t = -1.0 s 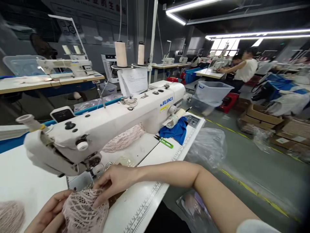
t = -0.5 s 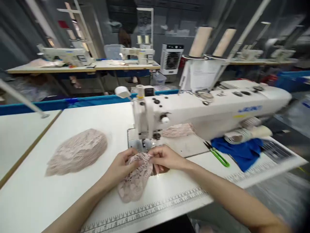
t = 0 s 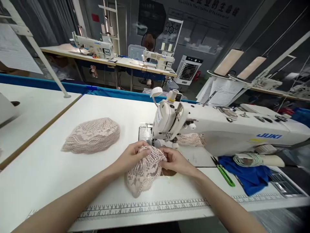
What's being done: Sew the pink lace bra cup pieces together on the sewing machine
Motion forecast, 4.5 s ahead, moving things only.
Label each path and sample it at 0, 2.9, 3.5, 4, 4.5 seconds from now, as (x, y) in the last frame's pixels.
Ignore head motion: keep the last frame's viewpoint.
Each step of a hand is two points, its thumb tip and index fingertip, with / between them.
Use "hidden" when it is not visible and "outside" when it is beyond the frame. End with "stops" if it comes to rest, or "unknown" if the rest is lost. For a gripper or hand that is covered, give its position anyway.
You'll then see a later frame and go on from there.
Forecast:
pink lace bra cup piece: (144, 170) hidden hidden (142, 177) (142, 180)

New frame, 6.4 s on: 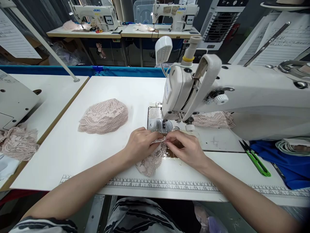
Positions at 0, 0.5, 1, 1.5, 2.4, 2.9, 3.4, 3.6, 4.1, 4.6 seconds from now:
pink lace bra cup piece: (153, 157) (151, 157) (153, 157) (155, 158) (154, 154) (161, 151) (158, 148) (158, 148) (158, 147) (158, 144)
left hand: (160, 139)/(161, 138) (159, 136)/(158, 138) (157, 140)/(163, 136) (156, 141)/(165, 139) (162, 143)/(162, 126) (159, 145)/(166, 138) (160, 138)/(168, 133) (161, 138)/(168, 132) (162, 137)/(168, 132) (161, 136)/(166, 131)
right hand: (167, 141)/(165, 141) (168, 140)/(163, 139) (170, 142)/(164, 145) (171, 147)/(168, 149) (168, 135)/(167, 137) (167, 131)/(166, 134) (170, 136)/(167, 132) (170, 135)/(168, 130) stops

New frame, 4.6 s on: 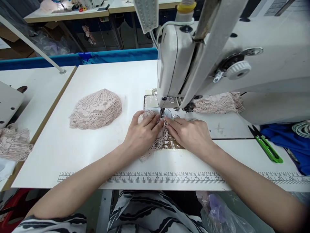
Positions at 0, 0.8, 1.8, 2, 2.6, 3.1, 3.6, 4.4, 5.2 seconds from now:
pink lace bra cup piece: (156, 136) (151, 122) (158, 120) (155, 121) (152, 119) (150, 114) (148, 112) (146, 110) (145, 108)
left hand: (159, 127)/(164, 121) (152, 141)/(155, 142) (161, 125)/(155, 130) (160, 133)/(161, 131) (158, 134)/(164, 129) (157, 128)/(165, 123) (156, 130)/(166, 126) (158, 128)/(164, 123) (158, 125)/(164, 121)
right hand: (168, 124)/(167, 119) (171, 134)/(163, 131) (169, 121)/(164, 121) (170, 128)/(166, 131) (173, 129)/(168, 133) (171, 123)/(167, 127) (168, 126)/(165, 125) (168, 124)/(166, 120) (168, 122)/(165, 114)

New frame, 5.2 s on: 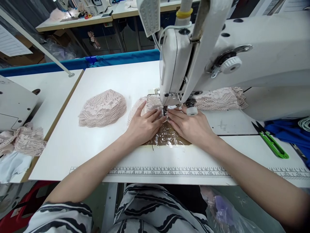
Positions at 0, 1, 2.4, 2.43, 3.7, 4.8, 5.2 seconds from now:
pink lace bra cup piece: (149, 106) (163, 128) (172, 127) (172, 128) (171, 121) (174, 115) (176, 114)
left hand: (161, 123)/(167, 118) (156, 118)/(163, 112) (156, 123)/(166, 123) (156, 124)/(167, 124) (160, 129)/(170, 122) (165, 121)/(164, 122) (161, 125)/(165, 126)
right hand: (171, 119)/(169, 111) (168, 129)/(163, 125) (185, 120)/(170, 115) (183, 121)/(168, 116) (173, 121)/(167, 112) (173, 125)/(169, 125) (174, 126)/(171, 130)

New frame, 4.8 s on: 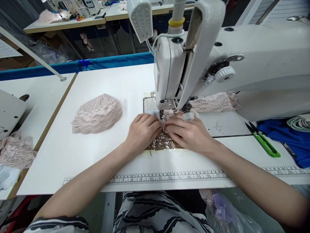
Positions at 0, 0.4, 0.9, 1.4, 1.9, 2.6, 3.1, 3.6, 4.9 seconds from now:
pink lace bra cup piece: (170, 118) (172, 118) (172, 117) (172, 116) (173, 115) (172, 114) (171, 113) (170, 113) (159, 146)
left hand: (161, 125)/(160, 126) (157, 130)/(161, 130) (160, 131)/(165, 125) (160, 129)/(163, 123) (160, 130)/(163, 126) (159, 129)/(162, 122) (160, 129)/(161, 121) (161, 127)/(162, 117) (152, 126)/(146, 129)
right hand: (170, 129)/(166, 129) (170, 130)/(168, 134) (169, 130)/(168, 133) (169, 128)/(166, 129) (168, 128)/(165, 128) (168, 127)/(164, 124) (167, 128)/(164, 125) (167, 125)/(164, 121) (167, 137)/(160, 128)

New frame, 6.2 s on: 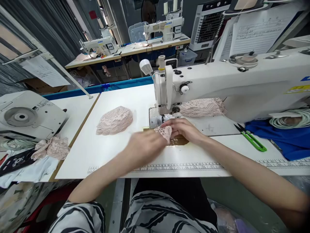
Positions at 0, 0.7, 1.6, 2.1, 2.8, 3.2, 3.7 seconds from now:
pink lace bra cup piece: (164, 133) (137, 147) (117, 118) stops
pink lace bra cup piece: hidden hidden hidden (200, 106) (200, 107) (170, 135) (168, 151)
left hand: (162, 146)/(162, 148) (128, 151)/(131, 144) (99, 114)/(105, 110) (125, 133)/(132, 135) (155, 130)/(161, 130) (161, 131)/(159, 132) (163, 131)/(160, 132)
right hand: (167, 125)/(162, 127) (143, 141)/(134, 134) (131, 119)/(133, 108) (194, 118)/(187, 114) (188, 114)/(185, 118) (167, 146)/(165, 149) (166, 136)/(165, 129)

